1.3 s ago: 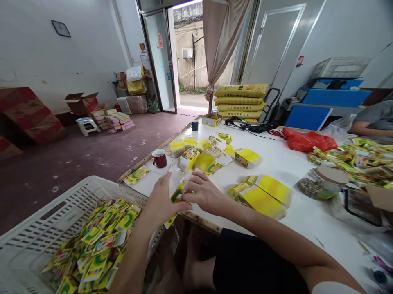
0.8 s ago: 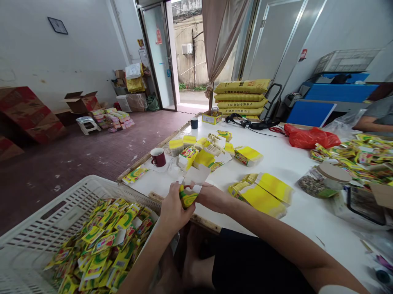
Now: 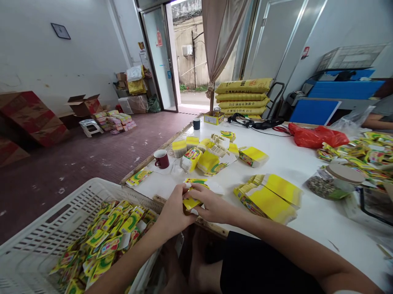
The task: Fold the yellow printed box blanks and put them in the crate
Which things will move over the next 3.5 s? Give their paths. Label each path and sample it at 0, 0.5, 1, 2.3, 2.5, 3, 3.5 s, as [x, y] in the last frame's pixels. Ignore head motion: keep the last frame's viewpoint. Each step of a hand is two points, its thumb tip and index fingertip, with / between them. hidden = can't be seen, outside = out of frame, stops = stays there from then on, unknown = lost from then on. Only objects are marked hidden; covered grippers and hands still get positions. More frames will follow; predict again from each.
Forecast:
yellow printed box blank: hidden hidden hidden [199, 185] [200, 185] [183, 204] [170, 217]
left hand: [193, 211]/[188, 189] [195, 206]/[186, 186] [196, 210]/[188, 188] [157, 222]/[154, 226] [166, 224]/[163, 225] [184, 204]/[190, 203] [167, 212]/[178, 200]
right hand: [192, 207]/[182, 200] [196, 202]/[185, 200] [197, 203]/[194, 201] [208, 194]/[209, 186] [208, 194]/[209, 186] [202, 204]/[199, 200] [190, 225]/[191, 215]

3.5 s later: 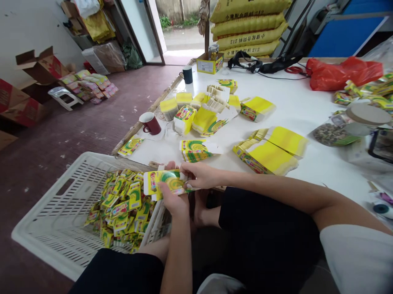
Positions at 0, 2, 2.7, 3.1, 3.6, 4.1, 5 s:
yellow printed box blank: [165, 182] [187, 183] [182, 182] [184, 182] [150, 188] hidden hidden
yellow printed box blank: [198, 147] [198, 147] [198, 147] [198, 147] [198, 147] [196, 147] [155, 200]
left hand: [159, 180]/[171, 166] [201, 189]/[179, 176] [194, 188]/[172, 175] [195, 190]/[174, 172] [147, 186]/[152, 178] [173, 178]/[178, 178] [159, 193]/[174, 173]

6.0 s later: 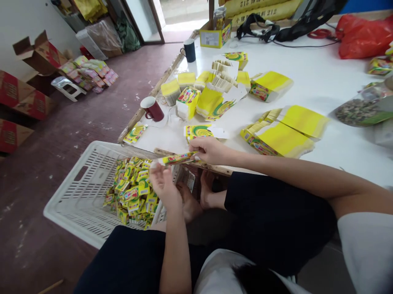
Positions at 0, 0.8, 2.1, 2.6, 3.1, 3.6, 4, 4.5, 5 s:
yellow printed box blank: [176, 158] [190, 165] [182, 169] hidden hidden hidden hidden hidden hidden
yellow printed box blank: [203, 131] [203, 131] [203, 131] [200, 133] [199, 131] [197, 132] [166, 175] [167, 175] [176, 163]
left hand: [164, 167]/[158, 165] [201, 172]/[180, 163] [198, 174]/[182, 162] [140, 174]/[156, 166] [177, 162]/[187, 163] [188, 162]/[194, 162] [168, 170]/[172, 158] [168, 168]/[177, 157] [168, 165]/[172, 163]
right hand: [194, 156]/[195, 157] [185, 168]/[181, 168] [196, 168]/[182, 159] [206, 139]/[207, 132] [209, 137]/[207, 129] [208, 140]/[206, 131] [193, 172]/[189, 169] [187, 180]/[187, 168] [189, 164]/[188, 161]

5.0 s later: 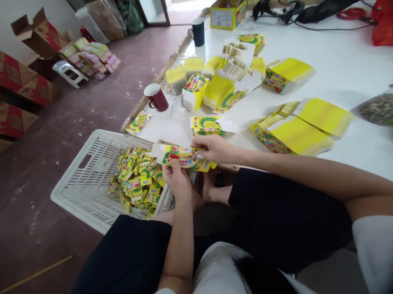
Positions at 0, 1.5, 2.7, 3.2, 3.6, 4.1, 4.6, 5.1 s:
yellow printed box blank: [182, 157] [191, 159] hidden hidden hidden hidden hidden hidden
yellow printed box blank: [209, 124] [209, 124] [189, 151] [167, 171] [172, 169] [188, 156] [194, 160] [193, 159]
left hand: [173, 158]/[177, 156] [202, 167]/[187, 154] [184, 152]/[192, 150] [158, 166]/[175, 158] [171, 167]/[178, 165] [178, 167]/[157, 151] [208, 166]/[182, 152] [203, 166]/[182, 153]
right hand: [194, 158]/[194, 155] [204, 159]/[191, 160] [209, 151]/[208, 144] [191, 187]/[190, 167] [192, 175]/[190, 166] [198, 148]/[200, 154] [188, 152]/[189, 158] [198, 157]/[179, 153]

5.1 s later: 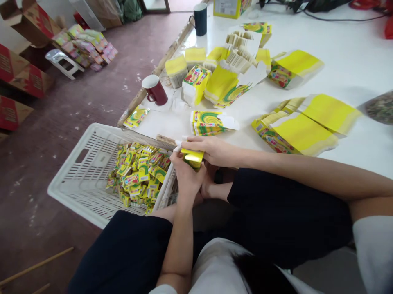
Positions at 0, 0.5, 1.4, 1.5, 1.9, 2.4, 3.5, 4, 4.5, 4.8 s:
yellow printed box blank: [211, 119] [211, 119] [208, 119] [208, 119] [199, 127] [167, 172] [197, 163] [188, 161] [190, 161] [197, 161]
left hand: [202, 163]/[181, 148] [206, 169]/[194, 152] [177, 152]/[182, 151] [181, 151]/[185, 151] [188, 150]/[195, 150] [156, 169]/[178, 157] [208, 166]/[183, 150] [199, 165]/[181, 152] [202, 170]/[182, 151] [207, 167]/[184, 149]
right hand: [198, 153]/[178, 149] [206, 165]/[197, 159] [219, 127]/[220, 118] [220, 127]/[220, 117] [214, 135]/[211, 128] [186, 183]/[184, 166] [186, 159]/[181, 157] [197, 154]/[178, 153] [201, 156]/[193, 158] [202, 165]/[191, 149]

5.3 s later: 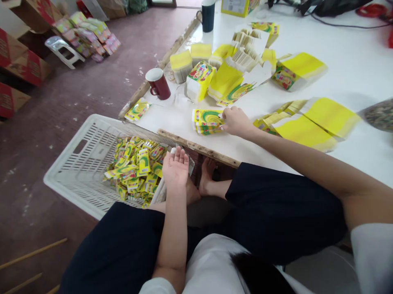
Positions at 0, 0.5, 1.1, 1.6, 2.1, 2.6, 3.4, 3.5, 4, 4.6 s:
yellow printed box blank: [208, 117] [178, 153] [163, 162] [191, 149] [196, 156] [190, 151] hidden hidden hidden hidden
yellow printed box blank: hidden [209, 117] [209, 117] [209, 117] [209, 117] [209, 117] [206, 119] [206, 119] [207, 120] [171, 160]
left hand: [167, 151]/[172, 150] [173, 148]/[181, 139] [163, 161]/[172, 154] [202, 164]/[178, 139] [209, 161]/[186, 147] [201, 158]/[183, 146] [139, 156]/[162, 150] [147, 153]/[168, 149] [185, 148]/[188, 149] [171, 158]/[177, 142]
right hand: [217, 123]/[220, 116] [203, 157]/[200, 146] [186, 173]/[187, 158] [196, 148]/[193, 155] [186, 155]/[180, 152] [198, 148]/[180, 144] [217, 122]/[218, 115] [220, 121]/[220, 117] [218, 128]/[218, 118] [199, 159]/[192, 160]

